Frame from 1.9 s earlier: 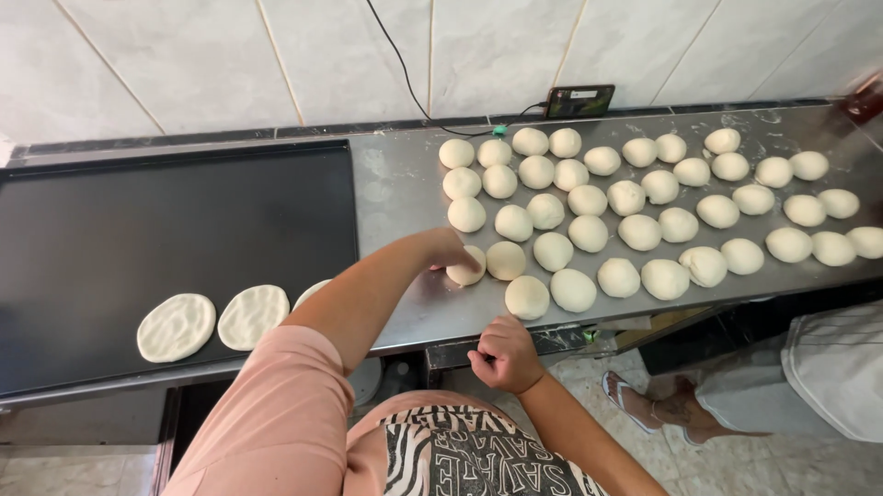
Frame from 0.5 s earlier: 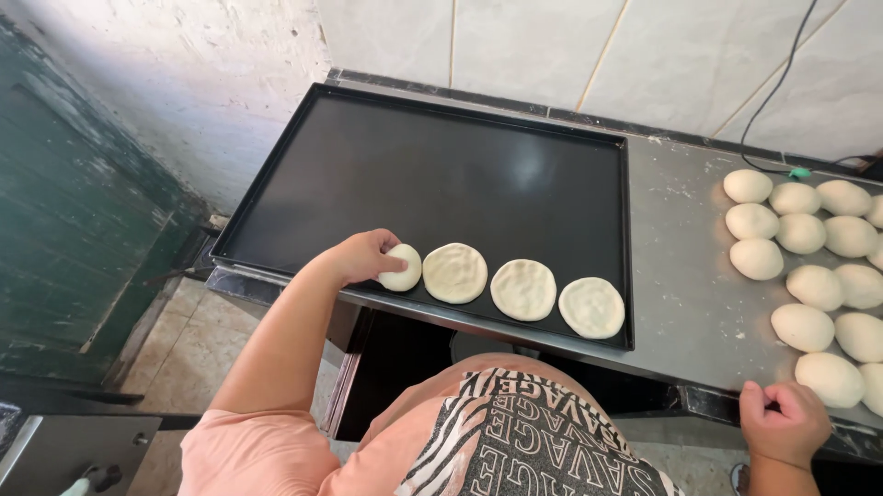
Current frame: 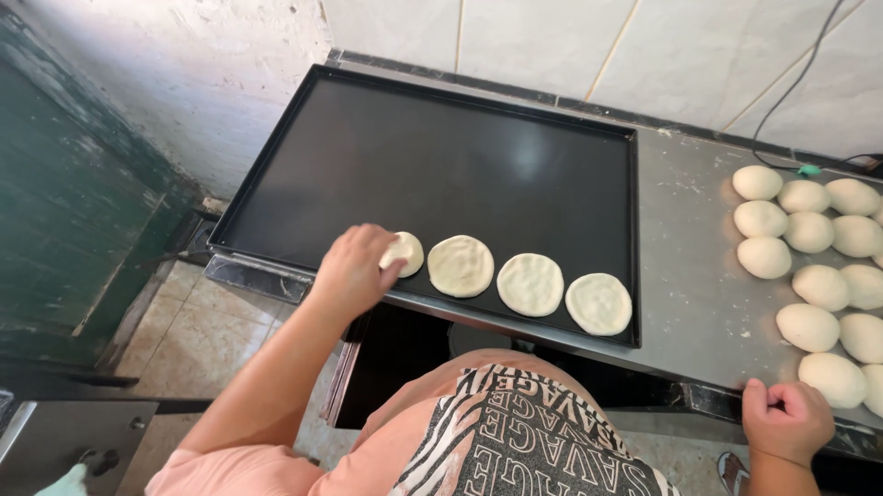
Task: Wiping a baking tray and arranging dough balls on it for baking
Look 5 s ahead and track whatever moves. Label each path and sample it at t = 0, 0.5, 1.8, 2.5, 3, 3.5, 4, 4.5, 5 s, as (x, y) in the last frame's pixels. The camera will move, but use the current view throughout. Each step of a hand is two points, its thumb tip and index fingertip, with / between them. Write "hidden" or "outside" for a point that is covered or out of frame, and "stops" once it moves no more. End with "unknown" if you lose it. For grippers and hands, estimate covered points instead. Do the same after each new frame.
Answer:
left hand: (402, 262)/(395, 239) (419, 312)/(411, 255) (437, 311)/(418, 265) (414, 333)/(401, 273) (401, 312)/(392, 265) (412, 295)/(394, 253) (432, 278)/(404, 234) (405, 297)/(389, 240) (411, 306)/(399, 268)

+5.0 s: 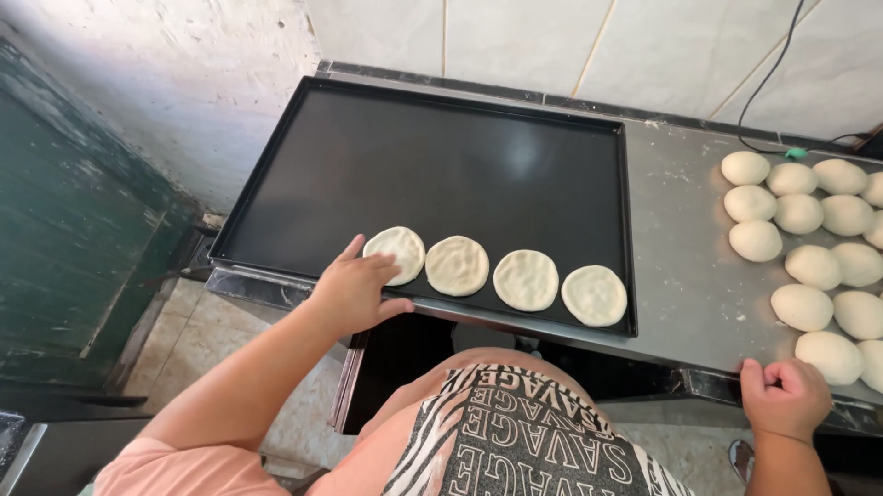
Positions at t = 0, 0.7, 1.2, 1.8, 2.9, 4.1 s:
white dough ball: (755, 240) (755, 240) (755, 240) (760, 238) (437, 241) (335, 246)
left hand: (413, 307)/(399, 271) (432, 274)/(417, 226) (533, 224)/(519, 176) (777, 235)/(720, 222) (441, 240)/(410, 229) (334, 241)/(339, 222)
right hand: (755, 363)/(770, 389) (753, 362)/(769, 389) (740, 352)/(758, 382) (748, 350)/(764, 377) (744, 366)/(764, 397) (670, 445)/(667, 466)

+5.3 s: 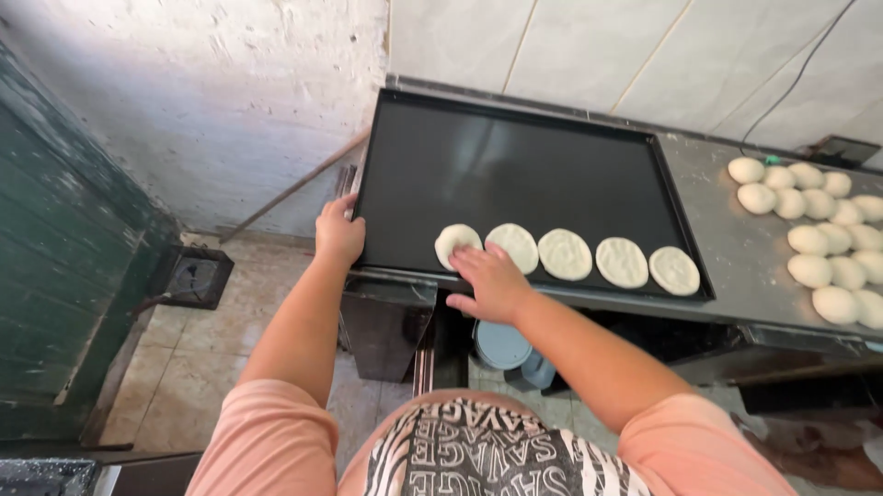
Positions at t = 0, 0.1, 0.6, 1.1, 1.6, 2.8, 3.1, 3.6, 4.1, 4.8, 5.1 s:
left hand: (359, 220)/(354, 199) (359, 222)/(356, 201) (362, 221)/(357, 199) (365, 219)/(360, 198) (365, 219)/(359, 199) (362, 221)/(356, 200) (362, 219)/(357, 198) (361, 221)/(355, 199) (362, 222)/(357, 201) (360, 225)/(355, 201) (335, 233)/(327, 204)
right hand: (443, 301)/(449, 258) (443, 293)/(450, 259) (420, 285)/(431, 248) (440, 261)/(448, 232) (462, 240)/(457, 231) (438, 280)/(433, 261) (434, 274)/(433, 240) (454, 247)/(459, 227) (465, 281)/(471, 253) (497, 262)/(490, 235) (735, 202)/(740, 196)

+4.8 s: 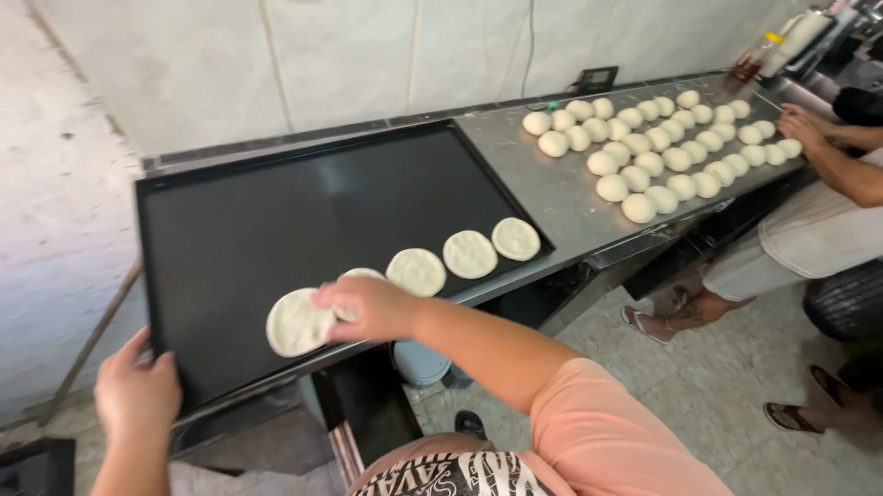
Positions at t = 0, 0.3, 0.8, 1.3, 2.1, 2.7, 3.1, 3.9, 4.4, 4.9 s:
white dough ball: (553, 143) (553, 143) (533, 144) (504, 153) (223, 340) (224, 369) (220, 365) (207, 357) (213, 356) (213, 361)
black baking tray: (331, 238) (331, 238) (331, 238) (331, 238) (321, 234) (340, 233) stops
left hand: (165, 359)/(148, 332) (150, 372)/(120, 346) unknown
right hand: (334, 330)/(317, 302) (528, 163)/(530, 155) (534, 130)/(544, 143) (509, 163)/(513, 142) (526, 230)/(528, 221) (534, 231)/(536, 232) (533, 232)/(534, 233) (530, 234)/(531, 234) stops

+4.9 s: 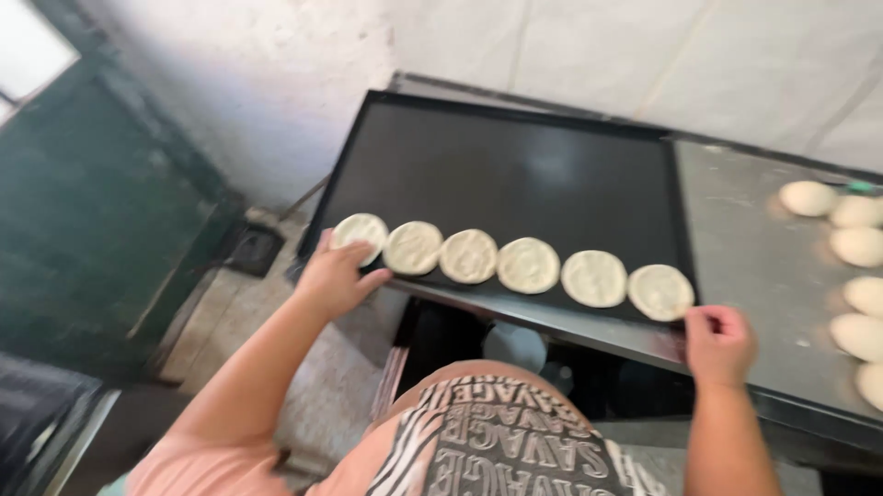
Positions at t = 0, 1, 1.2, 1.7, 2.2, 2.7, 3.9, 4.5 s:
white dough ball: (873, 384) hidden hidden hidden hidden hidden (863, 386) (849, 395)
black baking tray: (509, 200) (508, 196) (510, 198) (508, 199) (505, 200) (501, 201) (515, 195) (542, 210)
left hand: (389, 273)/(373, 249) (359, 269)/(353, 257) (371, 269)/(342, 240) (385, 257)/(364, 218) (366, 224)/(355, 195) (368, 292)/(364, 254) (568, 313)/(572, 294) (674, 352)/(669, 344)
right hand: (695, 311)/(699, 312) (688, 313)/(692, 316) (689, 316)/(689, 320) (689, 318)/(687, 321) (692, 316)/(692, 320) (694, 316)/(697, 318) outside (882, 404)/outside

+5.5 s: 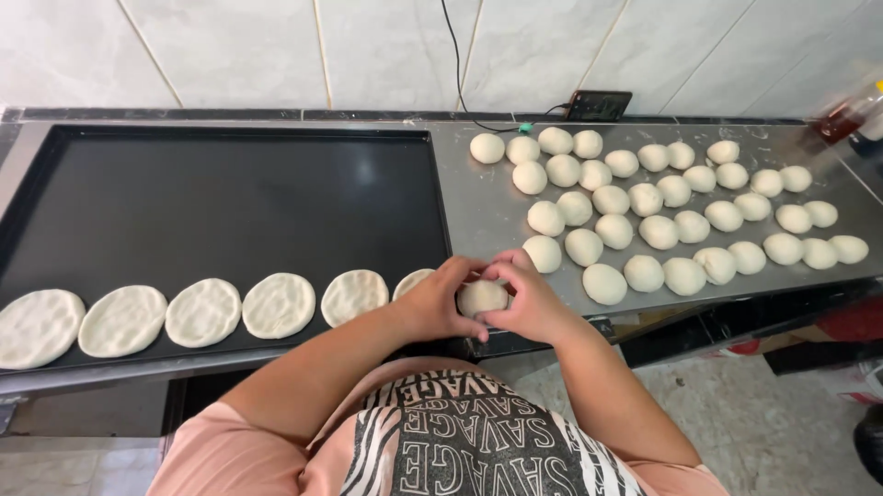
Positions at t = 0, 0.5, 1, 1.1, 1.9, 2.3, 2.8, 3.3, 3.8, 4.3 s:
white dough ball: (481, 299) (430, 242) (425, 244) (424, 243) (418, 238) (422, 234) (419, 236) stops
left hand: (487, 345)/(482, 267) (434, 247)/(434, 226) (425, 242)/(431, 216) (421, 239)/(426, 211) (432, 291)/(427, 244) (451, 267)/(436, 227) (452, 273)/(431, 232) (430, 293)/(415, 251) (420, 285)/(403, 255) (431, 279)/(415, 235)
right hand: (477, 317)/(484, 282) (481, 282)/(495, 259) (483, 289)/(490, 279) (483, 289)/(490, 279) (477, 295)/(482, 283) stops

